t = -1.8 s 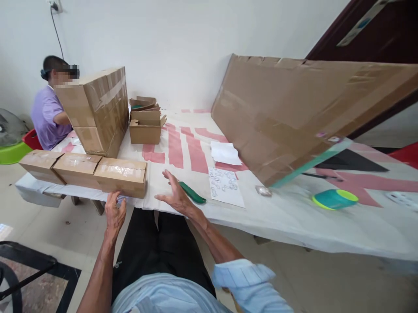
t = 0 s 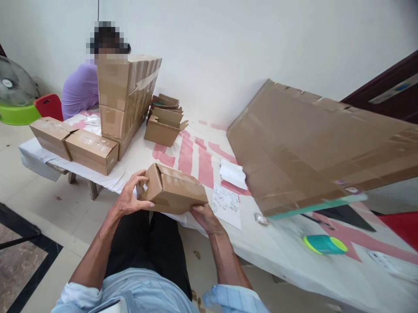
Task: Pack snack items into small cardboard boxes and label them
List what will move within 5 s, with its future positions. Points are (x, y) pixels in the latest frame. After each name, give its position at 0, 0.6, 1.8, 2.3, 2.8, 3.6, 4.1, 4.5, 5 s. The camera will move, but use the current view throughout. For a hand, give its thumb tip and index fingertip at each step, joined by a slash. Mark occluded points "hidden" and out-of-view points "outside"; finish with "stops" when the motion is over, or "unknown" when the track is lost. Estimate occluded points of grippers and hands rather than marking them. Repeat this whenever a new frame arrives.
small cardboard box: (172, 190) (165, 191) (165, 191) (166, 187) (165, 184) (163, 179) (162, 179) (165, 182) (165, 182)
green utility knife: hidden (197, 207) (161, 169) (202, 172) (200, 188) (202, 202) stops
left hand: (155, 206)/(149, 179) (147, 202)/(141, 177) (146, 197)/(145, 175) (146, 193)/(145, 172) (145, 190)/(145, 157) (147, 179)/(144, 153) (150, 188)/(146, 153) stops
right hand: (189, 205)/(186, 192) (191, 206)/(192, 204) (163, 168)/(167, 172) (202, 170)/(210, 172) (204, 193)/(200, 187) (186, 204)/(183, 203) (177, 184)/(171, 184) (190, 177)/(186, 184) (175, 183)/(175, 182)

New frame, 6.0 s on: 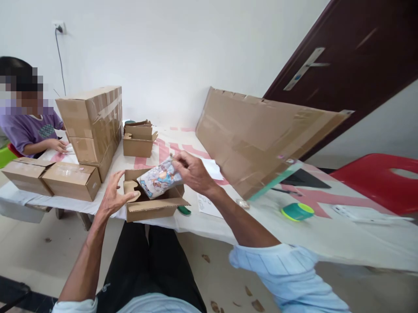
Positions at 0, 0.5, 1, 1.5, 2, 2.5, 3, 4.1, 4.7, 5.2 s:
small cardboard box: (153, 198) (153, 198) (153, 198) (153, 198) (153, 198) (154, 196) (157, 196) (137, 157) (138, 152) (138, 152)
green utility knife: (184, 210) (184, 210) (184, 210) (184, 210) (184, 210) (184, 210) (184, 210) (184, 210) (176, 197) (177, 198)
colorful snack packet: (159, 178) (154, 147) (148, 150) (148, 149) (160, 126) (138, 155) (140, 150) hidden hidden hidden
left hand: (137, 192)/(127, 170) (139, 161)/(132, 149) (136, 160)/(131, 155) (136, 155)/(130, 149) (138, 140)/(132, 126) (130, 159)/(122, 155) (134, 153)/(127, 152) (145, 173)/(142, 171) (146, 171)/(146, 162) (108, 179)/(104, 169)
right hand: (173, 162)/(176, 167) (174, 142)/(170, 141) (154, 152)/(159, 157) (156, 152)/(158, 155) (176, 135)/(170, 136) (167, 177)/(170, 178) (171, 175)/(172, 177) (166, 153)/(165, 157) (175, 202)/(175, 197) (176, 203)/(175, 200)

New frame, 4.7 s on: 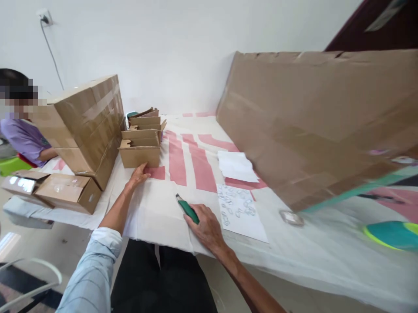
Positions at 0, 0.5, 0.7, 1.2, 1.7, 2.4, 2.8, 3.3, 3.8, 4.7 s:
small cardboard box: (68, 192) (68, 192) (70, 192) (109, 201) (131, 203) (153, 210) (158, 210) (158, 212) (156, 219) (158, 222)
green utility knife: (188, 210) (188, 210) (188, 209) (186, 209) (187, 209) (197, 230) stops
left hand: (151, 175)/(151, 164) (101, 195)/(96, 183) (88, 201)/(74, 186) (115, 214)/(107, 198) (105, 213)/(104, 199) unknown
right hand: (187, 214)/(187, 208) (188, 215)/(187, 210) (187, 214)/(187, 210) (187, 214)/(187, 209) (187, 213)/(187, 209) (188, 211)/(186, 207) (189, 207)/(185, 205) (193, 198)/(190, 196) (138, 216)/(138, 214) (140, 215)/(144, 219)

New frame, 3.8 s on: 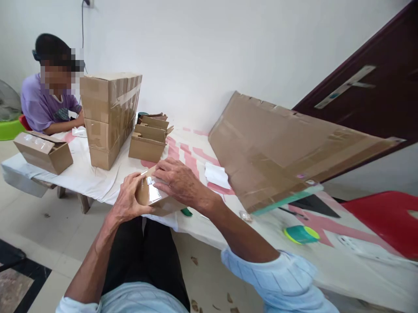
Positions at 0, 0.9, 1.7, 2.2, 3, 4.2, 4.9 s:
small cardboard box: (159, 192) (160, 194) (158, 188) (153, 184) (153, 184) (158, 189) (149, 194)
left hand: (153, 210)/(149, 176) (158, 213)/(154, 176) (145, 203)/(142, 176) (142, 195)/(135, 170) (142, 197)/(135, 172) (143, 207)/(141, 178) (132, 206)/(122, 177)
right hand: (153, 181)/(152, 180) (153, 182)/(154, 187) (204, 165)/(204, 173) (237, 207)/(237, 212) (221, 203)/(217, 207) (221, 205)/(217, 206) (182, 193)/(179, 192)

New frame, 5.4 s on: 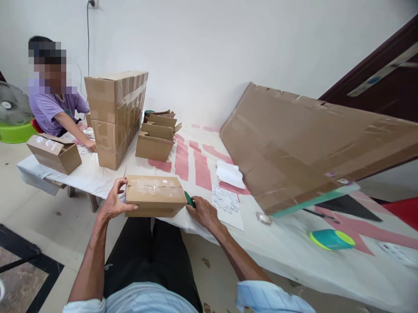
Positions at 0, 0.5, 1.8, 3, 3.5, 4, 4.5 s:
small cardboard box: (155, 196) (156, 195) (159, 195) (144, 177) stops
green utility knife: (190, 200) (193, 179) (154, 174) (188, 200) stops
white sheet with label stickers: (228, 206) (228, 206) (228, 206) (228, 206) (228, 206) (232, 196) (234, 202)
left hand: (138, 207)/(128, 184) (137, 206)/(130, 184) (141, 203)/(136, 180) (134, 182)/(125, 159) (133, 183)/(125, 158) (133, 181)/(125, 159) (133, 184)/(129, 164)
right hand: (190, 205)/(190, 202) (196, 184)/(193, 185) (155, 174)/(155, 178) (198, 192)/(195, 188) (239, 208)/(245, 214) (243, 212)/(239, 211) (244, 218)/(245, 218)

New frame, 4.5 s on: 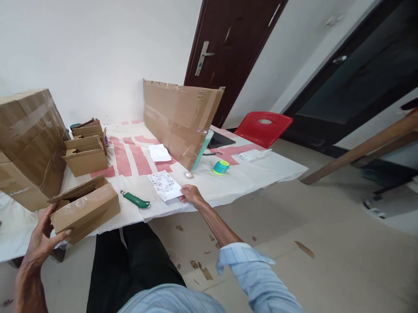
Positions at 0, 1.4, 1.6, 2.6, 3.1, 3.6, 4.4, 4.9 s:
small cardboard box: (84, 208) (86, 210) (86, 210) (90, 216) (92, 220) (91, 220) (80, 231) (73, 237)
white sheet with label stickers: (165, 185) hidden (170, 184) (96, 192) (13, 225) outside outside outside
left hand: (69, 225)/(60, 205) (71, 230)/(60, 208) (70, 230)/(59, 208) (70, 247)/(57, 224) (70, 257)/(56, 232) (71, 263)/(58, 238) (70, 267)/(58, 242) (69, 267)/(57, 243)

